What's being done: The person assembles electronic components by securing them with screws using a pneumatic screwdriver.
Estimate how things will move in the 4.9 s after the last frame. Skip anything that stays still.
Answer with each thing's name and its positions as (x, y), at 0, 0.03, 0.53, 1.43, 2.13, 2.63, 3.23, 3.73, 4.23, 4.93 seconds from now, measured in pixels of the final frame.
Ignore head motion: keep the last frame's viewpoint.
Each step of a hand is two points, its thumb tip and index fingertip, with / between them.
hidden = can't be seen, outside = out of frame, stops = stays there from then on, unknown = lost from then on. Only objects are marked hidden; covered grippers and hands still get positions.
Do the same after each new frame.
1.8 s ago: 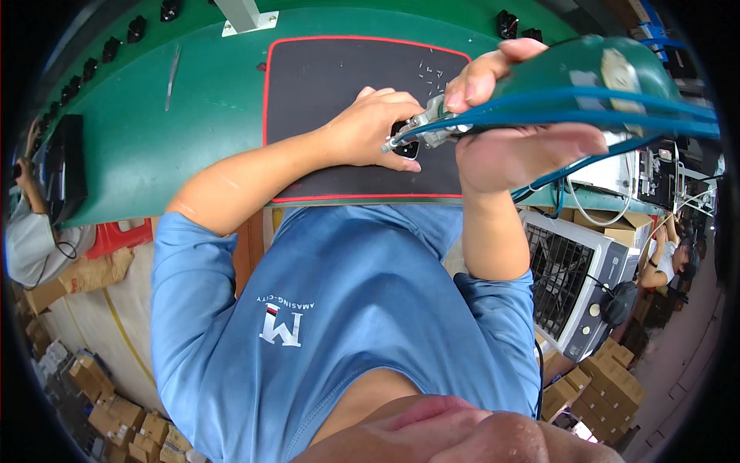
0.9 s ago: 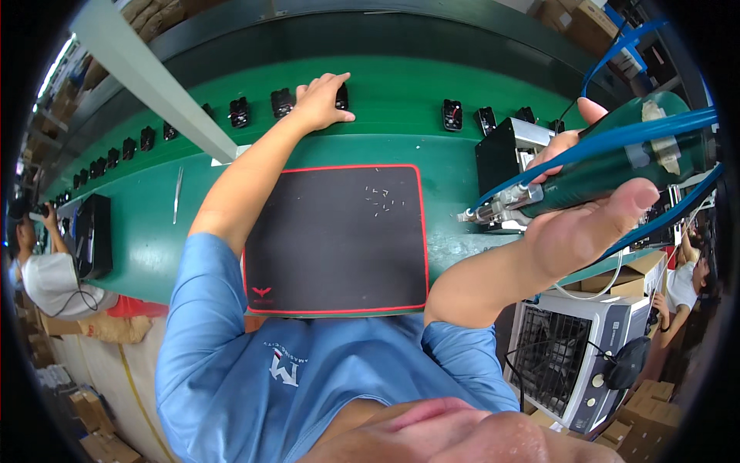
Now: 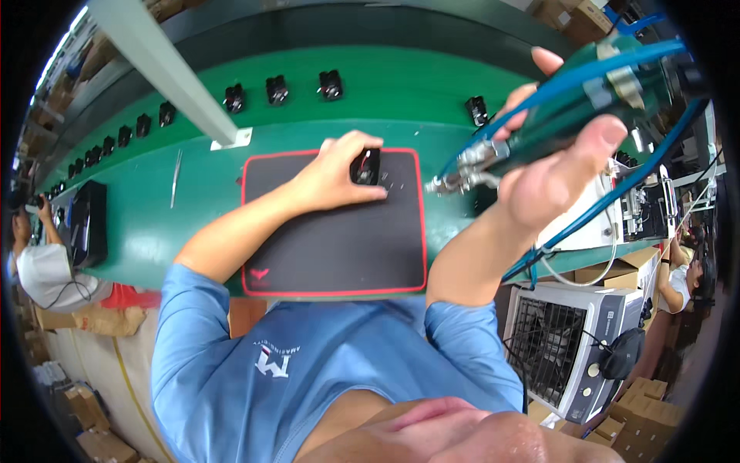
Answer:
green pneumatic screwdriver: (555, 116) (549, 113) (448, 175) (438, 183) (415, 160) (388, 147) (580, 132) (591, 133) (573, 127) (453, 183)
small black electronic component: (367, 167) (356, 184) (341, 221) (341, 223) (336, 236) (336, 234) (359, 84) (309, 82) stops
small black electronic component: (476, 110) (476, 110) (476, 110) (476, 110) (476, 110) (476, 110) (476, 110) (455, 101) (413, 121) (337, 229)
left hand: (386, 190)/(384, 136) (372, 215)/(371, 159) (364, 250)/(365, 194) (367, 250)/(368, 196) (368, 257)/(369, 205) (364, 254)/(363, 202) (369, 105)/(361, 66) (461, 131)/(456, 82) (424, 150)/(417, 93) (366, 254)/(375, 199)
right hand: (636, 141)/(538, 62) (627, 132)/(525, 57) (552, 245)/(420, 101) (580, 269)/(405, 102) (510, 240)/(380, 113) (455, 185)/(363, 95) (642, 159)/(561, 75) (656, 169)/(574, 82) (636, 149)/(553, 76) (544, 268)/(435, 103)

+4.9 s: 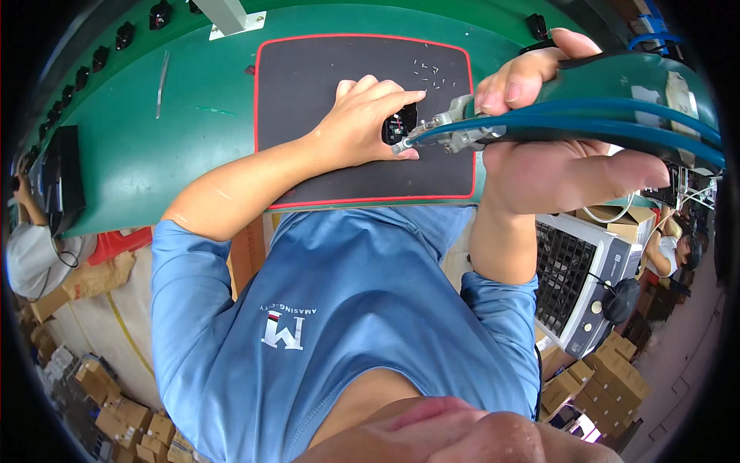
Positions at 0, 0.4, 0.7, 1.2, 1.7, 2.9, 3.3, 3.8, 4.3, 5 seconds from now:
green pneumatic screwdriver: (584, 104) (581, 100) (582, 108) (574, 68) (551, 75) (666, 119) (672, 115) (649, 69) (601, 96) (579, 98)
small black electronic component: (400, 125) (401, 125) (402, 125) (400, 127) (400, 128) outside stops
small black electronic component: (536, 25) (536, 25) (536, 25) (536, 25) (536, 25) (536, 25) (520, 22) (413, 109) (407, 116) (406, 121)
left hand: (406, 158)/(423, 99) (410, 157)/(427, 97) (413, 158)/(425, 95) (411, 159)/(420, 100) (412, 160)/(419, 105) (457, 10)/outside (517, 39)/(517, 12) (406, 134)/(423, 83) (411, 151)/(429, 94) (414, 154)/(427, 96)
right hand: (658, 211)/(562, 21) (646, 239)/(558, 34) (638, 208)/(555, 52) (700, 143)/outside (627, 169)/(516, 16) (709, 180)/(667, 78) (707, 173)/(654, 68) (689, 121)/(624, 21) (677, 204)/(579, 21) (652, 200)/(562, 33)

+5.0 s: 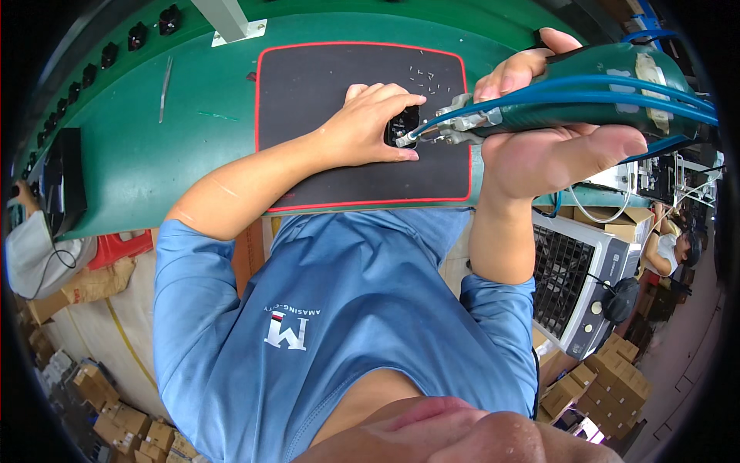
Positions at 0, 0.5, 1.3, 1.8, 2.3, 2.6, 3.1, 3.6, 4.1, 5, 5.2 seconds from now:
green pneumatic screwdriver: (567, 95) (587, 96) (540, 75) (663, 126) (651, 98) (658, 116) (672, 96) (651, 80) (603, 72) (542, 76) (541, 74)
small black electronic component: (401, 126) (400, 130) (402, 137) (398, 105) outside outside stops
small black electronic component: (557, 35) (557, 35) (557, 35) (557, 35) (557, 35) (557, 35) (541, 33) (533, 46) (391, 118) (375, 128) (375, 129)
left hand: (409, 159)/(422, 102) (406, 162)/(422, 107) (409, 168)/(422, 116) (404, 140)/(414, 83) (425, 21)/outside (488, 36)/(502, 10) (521, 49)/(530, 39) (451, 73)/(464, 35) (374, 161)/(406, 103) (399, 153)/(407, 98) (399, 153)/(407, 99)
right hand: (644, 191)/(548, 33) (678, 201)/(588, 23) (620, 162)/(498, 21) unknown

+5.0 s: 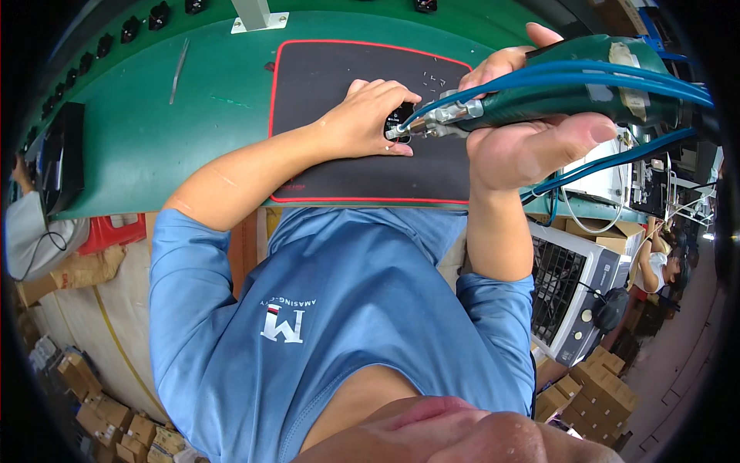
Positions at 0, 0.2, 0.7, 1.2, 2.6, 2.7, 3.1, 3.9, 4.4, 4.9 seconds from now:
green pneumatic screwdriver: (555, 88) (554, 86) (563, 75) (568, 63) (670, 116) (664, 113) (648, 116) outside outside (611, 17)
small black electronic component: (399, 123) (399, 123) (399, 121) (396, 127) (396, 121) (389, 116) (449, 28) outside stops
left hand: (406, 154)/(418, 102) (406, 154)/(418, 102) (407, 153)/(417, 101) (404, 157)/(413, 105) (402, 156)/(413, 99) (398, 145)/(408, 95) (444, 52)/(454, 7) (514, 59)/(535, 49) (529, 73)/(542, 61) (507, 44)/(521, 28)
right hand: (626, 159)/(523, 25) (623, 158)/(523, 25) (649, 161)/(537, 14) (690, 119)/outside unknown

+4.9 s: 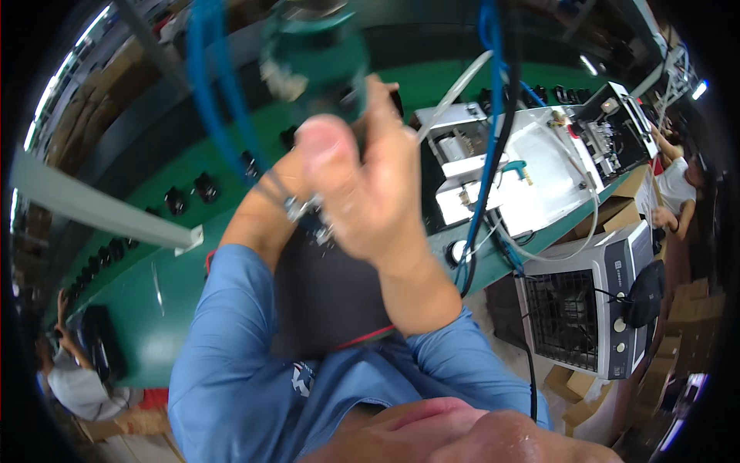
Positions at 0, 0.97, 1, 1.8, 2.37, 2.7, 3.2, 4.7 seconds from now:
green pneumatic screwdriver: (324, 81) (290, 266) (288, 267) (330, 259) (274, 268) (288, 256) (406, 177) (268, 117)
small black electronic component: (395, 104) (277, 317) (278, 317) (279, 315) (277, 323) (278, 324) (280, 310) hidden
left hand: (388, 126)/(393, 96) (342, 299)/(327, 253) (342, 300)/(327, 253) (341, 304)/(328, 252) (343, 307)/(329, 258) (344, 307)/(329, 261) (337, 303)/(323, 253) (204, 453)/(220, 438)
right hand: (287, 140)/(319, 103) (334, 297)/(265, 232) (328, 306)/(263, 226) (450, 208)/(225, 157) (340, 320)/(249, 212) (358, 301)/(264, 212) (671, 304)/(319, 52) (233, 164)/(279, 143)

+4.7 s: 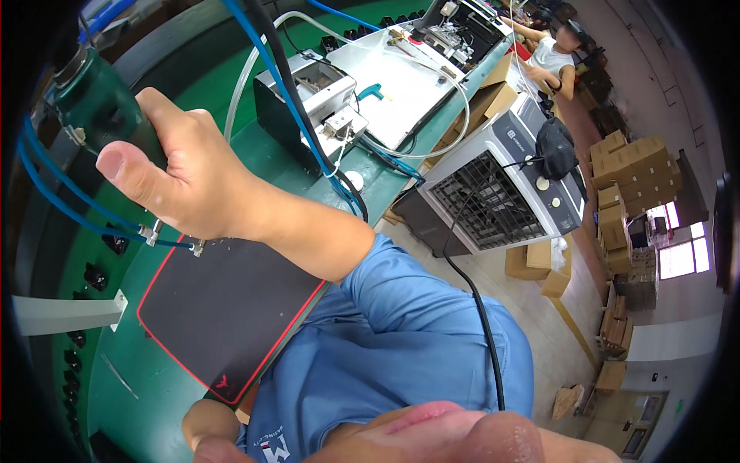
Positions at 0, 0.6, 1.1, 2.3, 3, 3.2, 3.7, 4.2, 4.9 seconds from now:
green pneumatic screwdriver: (116, 122) (123, 108) (117, 114) (125, 116) (203, 101) (209, 92) (201, 97) (204, 99) (190, 122)
left hand: outside outside/(244, 461) outside/(245, 449) outside/(249, 439) (284, 314)/(245, 333) (248, 287)/(229, 312) (256, 282)/(233, 302) (260, 288)/(245, 299) (178, 393)/(169, 387)
right hand: (97, 168)/(132, 146) (101, 152)/(135, 131) (100, 162)/(141, 136) (102, 161)/(133, 137) (221, 44)/(172, 70) (222, 40)/(180, 64) (193, 39)/(172, 56) (193, 29)/(170, 59) outside/(150, 65)

